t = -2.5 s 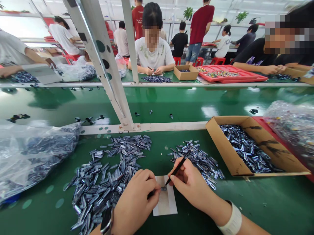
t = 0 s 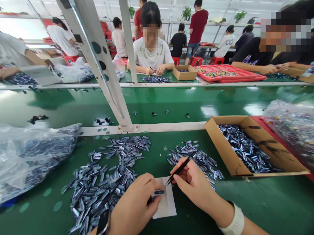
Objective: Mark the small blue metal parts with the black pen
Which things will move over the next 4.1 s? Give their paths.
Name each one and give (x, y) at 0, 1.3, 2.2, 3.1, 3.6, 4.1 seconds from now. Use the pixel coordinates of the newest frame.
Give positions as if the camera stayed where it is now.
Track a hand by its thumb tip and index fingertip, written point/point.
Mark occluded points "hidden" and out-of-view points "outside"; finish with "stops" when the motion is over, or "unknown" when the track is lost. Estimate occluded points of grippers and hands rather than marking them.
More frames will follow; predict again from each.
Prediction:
black pen-like tweezers: (179, 170) (177, 173) (177, 175) (200, 155) (189, 163) (181, 171)
left hand: (154, 197)/(161, 194) (152, 195)/(158, 201) (154, 197)/(163, 202) (134, 163)/(135, 161) (132, 162)/(136, 156) (154, 185)/(159, 188)
right hand: (173, 176)/(175, 171) (170, 179)/(174, 174) (171, 184)/(172, 178) (188, 158)/(193, 156) (178, 168)/(183, 165) (174, 178)/(175, 173)

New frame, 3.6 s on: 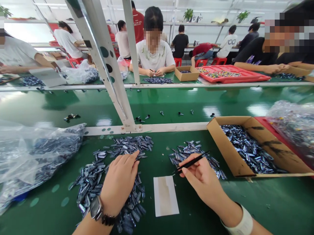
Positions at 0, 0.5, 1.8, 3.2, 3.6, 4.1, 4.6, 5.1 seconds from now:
black pen-like tweezers: (191, 163) (184, 170) (182, 171) (182, 175) (183, 176) (204, 159) (182, 172) (181, 173)
small blue metal part: hidden (151, 189) (167, 195) (169, 193) (168, 193) hidden hidden hidden
left hand: (136, 161)/(139, 155) (157, 183)/(162, 186) (158, 195)/(163, 200) (158, 197)/(166, 203) (158, 198)/(166, 203) (134, 163)/(139, 163) (159, 192)/(164, 197) (155, 196)/(162, 200)
right hand: (181, 167)/(185, 164) (177, 177)/(178, 172) (175, 174)/(181, 169) (176, 183)/(177, 178) (178, 185)/(177, 181) (190, 162)/(195, 159) (176, 179)/(178, 168) (176, 178)/(178, 173)

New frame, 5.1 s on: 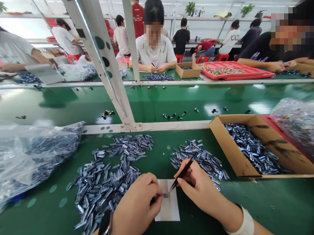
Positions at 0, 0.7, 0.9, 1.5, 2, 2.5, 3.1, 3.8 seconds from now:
black pen-like tweezers: (183, 173) (183, 173) (182, 176) (181, 177) (181, 177) (185, 177) (212, 157) (179, 175)
small white sticker sheet: (167, 200) (167, 200) (167, 200) (167, 200) (167, 200) (167, 200) (168, 197) (157, 178)
left hand: (156, 197)/(163, 202) (159, 199)/(165, 207) (162, 201)/(166, 206) (163, 202)/(165, 208) (163, 201)/(165, 207) (161, 201)/(166, 209) (160, 198)/(164, 189) (139, 165)/(144, 166)
right hand: (178, 179)/(179, 173) (178, 178)/(181, 172) (176, 182)/(180, 176) (175, 186)/(177, 179) (176, 186)/(176, 181) (179, 187)/(178, 182) (198, 161)/(201, 158) (176, 184)/(171, 180)

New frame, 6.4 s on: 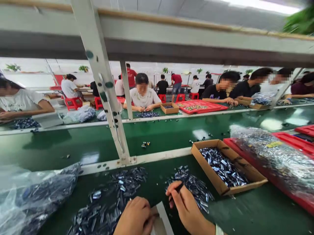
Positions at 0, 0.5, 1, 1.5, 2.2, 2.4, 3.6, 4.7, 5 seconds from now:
black pen-like tweezers: (177, 190) (171, 196) (171, 197) (171, 197) (168, 194) (169, 191) (171, 194) stops
right hand: (174, 191)/(168, 196) (166, 201)/(168, 193) (166, 200)/(169, 198) (165, 201)/(168, 198) (163, 194)/(168, 194) (164, 191)/(169, 191) (165, 197)/(169, 196) (167, 203)/(167, 201) (168, 201)/(167, 200)

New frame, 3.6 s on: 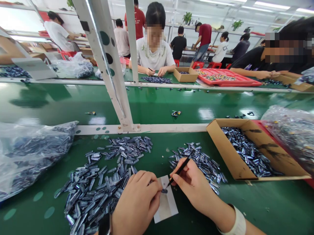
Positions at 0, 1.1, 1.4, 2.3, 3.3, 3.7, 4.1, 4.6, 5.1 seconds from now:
black pen-like tweezers: (180, 170) (179, 174) (180, 173) (191, 163) (182, 166) (181, 173) (179, 175) (179, 172) (178, 172)
small blue metal part: hidden hidden hidden hidden hidden (157, 189) (161, 194) stops
left hand: (154, 192)/(162, 196) (155, 192)/(163, 196) (153, 193)/(163, 196) (132, 162)/(135, 165) unknown
right hand: (171, 172)/(176, 172) (173, 179)/(173, 176) (175, 177)/(174, 176) (188, 164)/(187, 161) (174, 182)/(175, 170) (175, 180)/(178, 170) (174, 178)/(176, 175) (172, 177)/(176, 175) (171, 175)/(176, 171)

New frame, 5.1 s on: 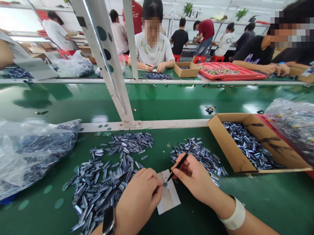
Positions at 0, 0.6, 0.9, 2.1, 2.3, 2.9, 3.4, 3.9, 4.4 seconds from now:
left hand: (156, 186)/(160, 193) (157, 187)/(162, 193) (158, 188)/(164, 193) (155, 176)/(161, 177) (160, 186)/(162, 190) (156, 185)/(160, 191) (157, 186)/(160, 194) stops
right hand: (172, 168)/(176, 165) (171, 170)/(175, 166) (174, 170)/(176, 167) (178, 174)/(178, 170) (177, 175)/(177, 170) (176, 174)/(177, 170) (175, 174)/(177, 169) (173, 169)/(178, 166) (172, 170)/(176, 167)

